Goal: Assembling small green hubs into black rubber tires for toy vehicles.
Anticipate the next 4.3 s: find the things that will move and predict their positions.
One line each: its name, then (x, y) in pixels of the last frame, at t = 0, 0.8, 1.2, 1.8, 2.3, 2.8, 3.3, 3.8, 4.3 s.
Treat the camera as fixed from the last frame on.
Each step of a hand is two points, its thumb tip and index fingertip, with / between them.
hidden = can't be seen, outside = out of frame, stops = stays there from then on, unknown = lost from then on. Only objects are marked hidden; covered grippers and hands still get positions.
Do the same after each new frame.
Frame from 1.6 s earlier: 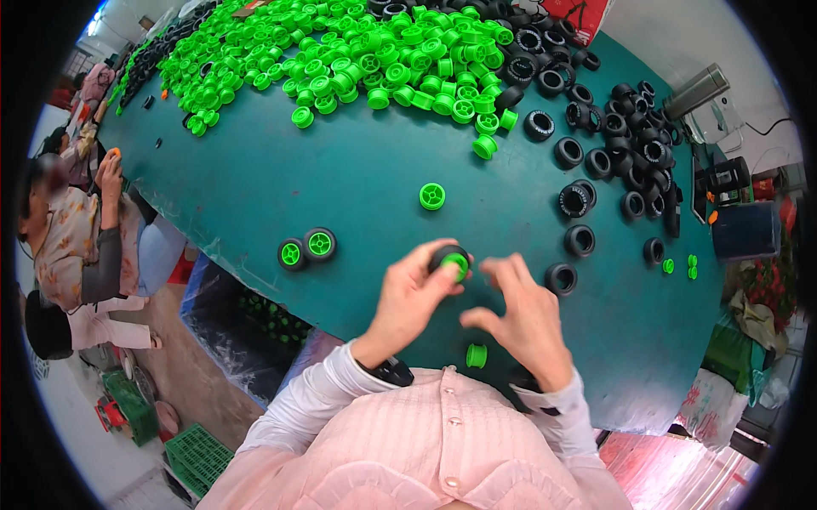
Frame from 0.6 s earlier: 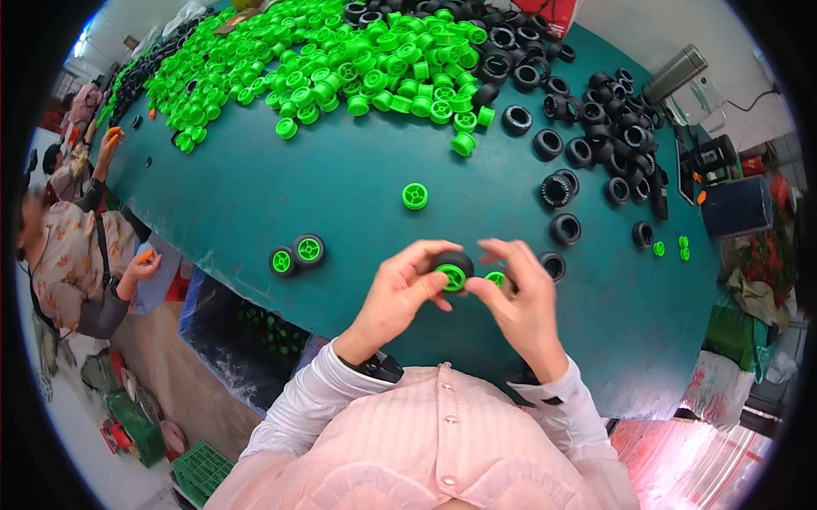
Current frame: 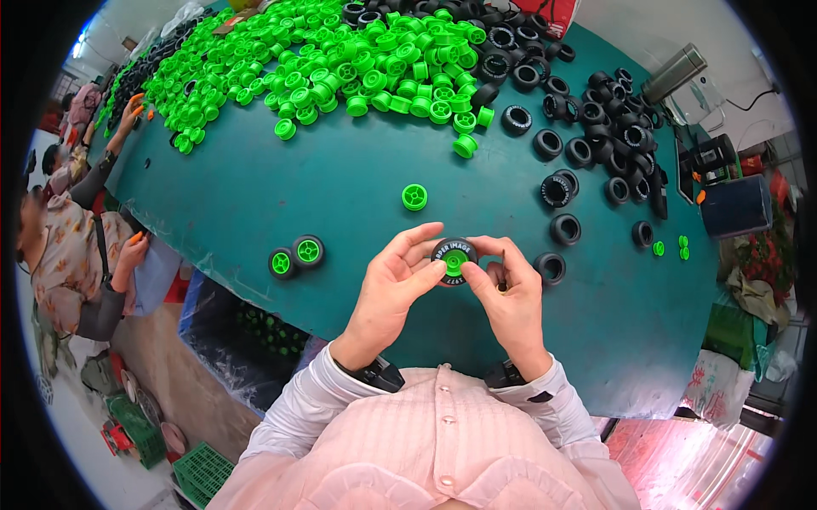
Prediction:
black toy tire with green hub: (454, 261) (449, 263) (427, 256) (441, 268) (447, 268) (449, 267) (447, 276) (448, 272) (447, 260)
yellow-handled metal pry tool: (503, 279) (490, 253) (521, 318) (584, 485) (524, 326) (489, 255) (493, 258) hidden hidden
left hand: (440, 261)/(446, 230) (450, 273)/(449, 252) (426, 256)/(430, 243) (441, 265)/(444, 254) (445, 269)/(447, 248) (451, 273)/(451, 259) (440, 265)/(452, 262) (442, 264)/(451, 257) (450, 255)/(450, 245)
right hand: (465, 271)/(471, 245) (453, 257)/(460, 256) (598, 264)/(574, 302) (714, 499)/(713, 464) (475, 254)/(484, 242) (448, 261)/(463, 257) (452, 261)/(464, 263) (451, 261)/(462, 257) (455, 269)/(468, 257)

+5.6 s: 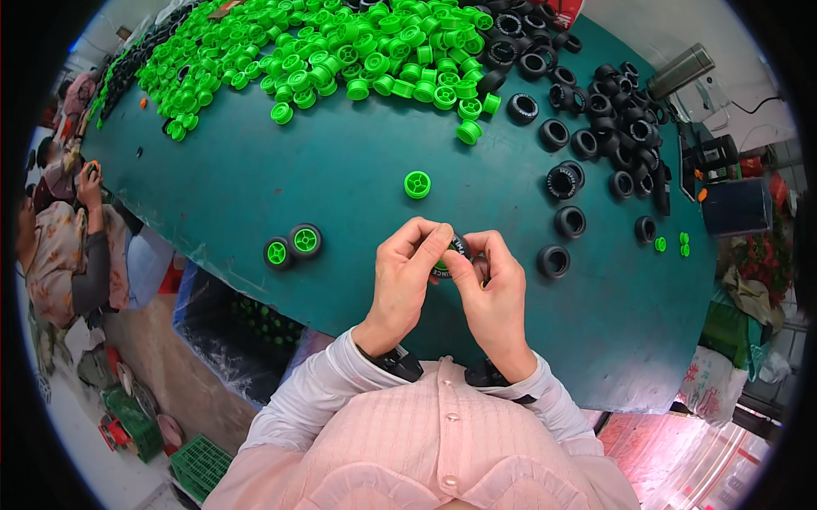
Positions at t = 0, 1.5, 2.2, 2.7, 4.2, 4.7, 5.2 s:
black toy tire with green hub: (449, 256) (460, 249) (452, 243) (452, 252) (462, 241) (459, 256) (462, 248)
left hand: (443, 230)/(450, 242) (460, 251)/(459, 231) (455, 245)/(454, 222) (452, 251)/(451, 237) (458, 248)/(469, 236) (451, 246)/(461, 238) (454, 241)/(459, 227)
right hand: (447, 254)/(463, 254) (465, 247)/(470, 239) (469, 242)/(473, 230) (465, 246)/(466, 244) (474, 248)/(478, 245) (470, 250)/(473, 246) (467, 260)/(477, 247)

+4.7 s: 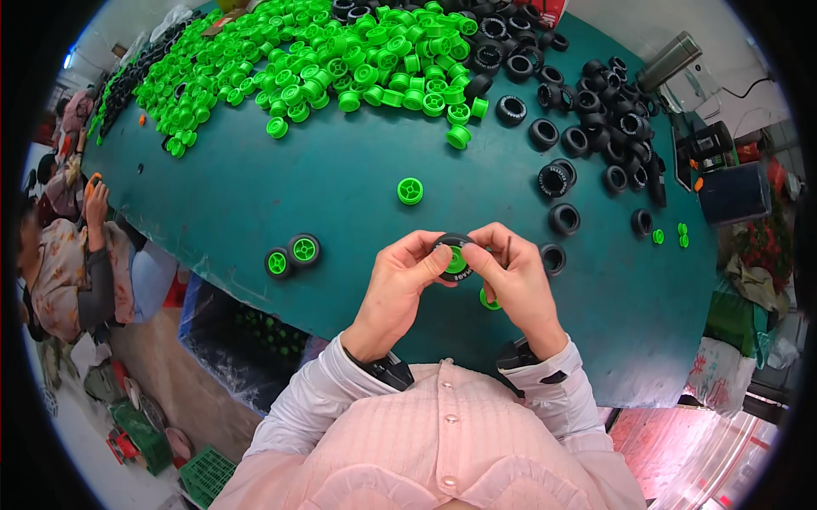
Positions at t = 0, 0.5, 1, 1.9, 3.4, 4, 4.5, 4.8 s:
black toy tire with green hub: (453, 258) (456, 250) (453, 245) (459, 263) (463, 251) (431, 234) (425, 240) (421, 243)
yellow-handled metal pry tool: (507, 254) (508, 266) (509, 267) (511, 269) (522, 263) (487, 254) (460, 247) (456, 248)
left hand: (444, 248)/(455, 240) (447, 243)/(452, 230) (443, 239)/(453, 230) (450, 249)/(459, 247) (456, 256)/(463, 242) (424, 232)/(434, 205) (428, 235)/(431, 211) (426, 240)/(425, 213)
right hand: (463, 251)/(466, 248) (461, 261)/(471, 248) (462, 258)/(470, 246) (471, 265)/(471, 245) (475, 250)/(474, 239) (475, 247)/(486, 230) (459, 252)/(456, 246) (456, 256)/(454, 254)

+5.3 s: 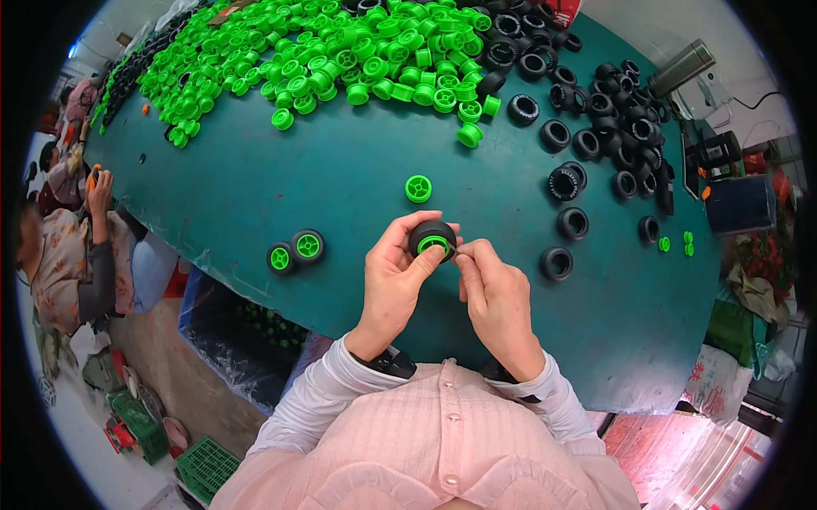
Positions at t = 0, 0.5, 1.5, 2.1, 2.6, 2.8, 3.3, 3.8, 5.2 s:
left hand: (444, 245)/(439, 214) (442, 250)/(442, 220) (441, 246)/(444, 215) (445, 245)/(444, 214) (450, 250)/(451, 210) (448, 251)/(455, 214) (446, 244)/(438, 199) (451, 245)/(450, 211) (449, 236)/(449, 201)
right hand: (459, 260)/(463, 259) (460, 258)/(464, 260) (466, 249)/(470, 236) (462, 248)/(460, 222) (465, 246)/(464, 222) stops

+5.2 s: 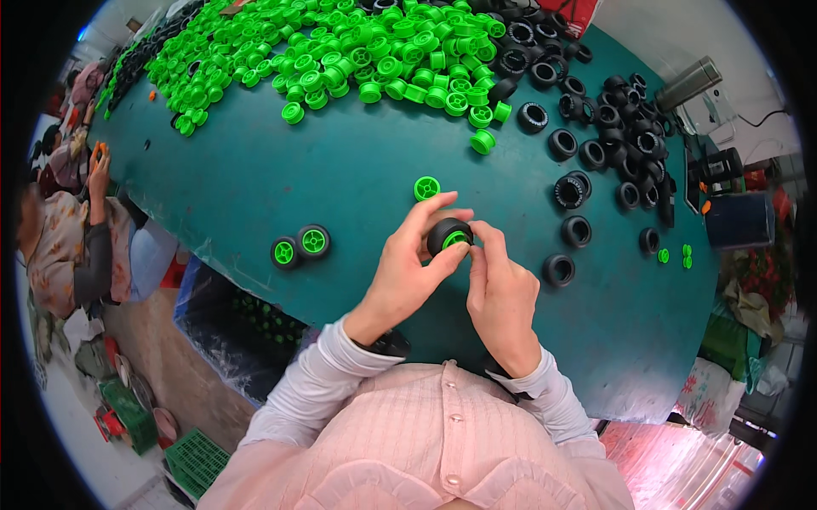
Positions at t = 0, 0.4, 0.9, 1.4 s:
left hand: (458, 237)/(460, 203) (454, 244)/(462, 218) (458, 240)/(453, 205) (460, 247)/(469, 219)

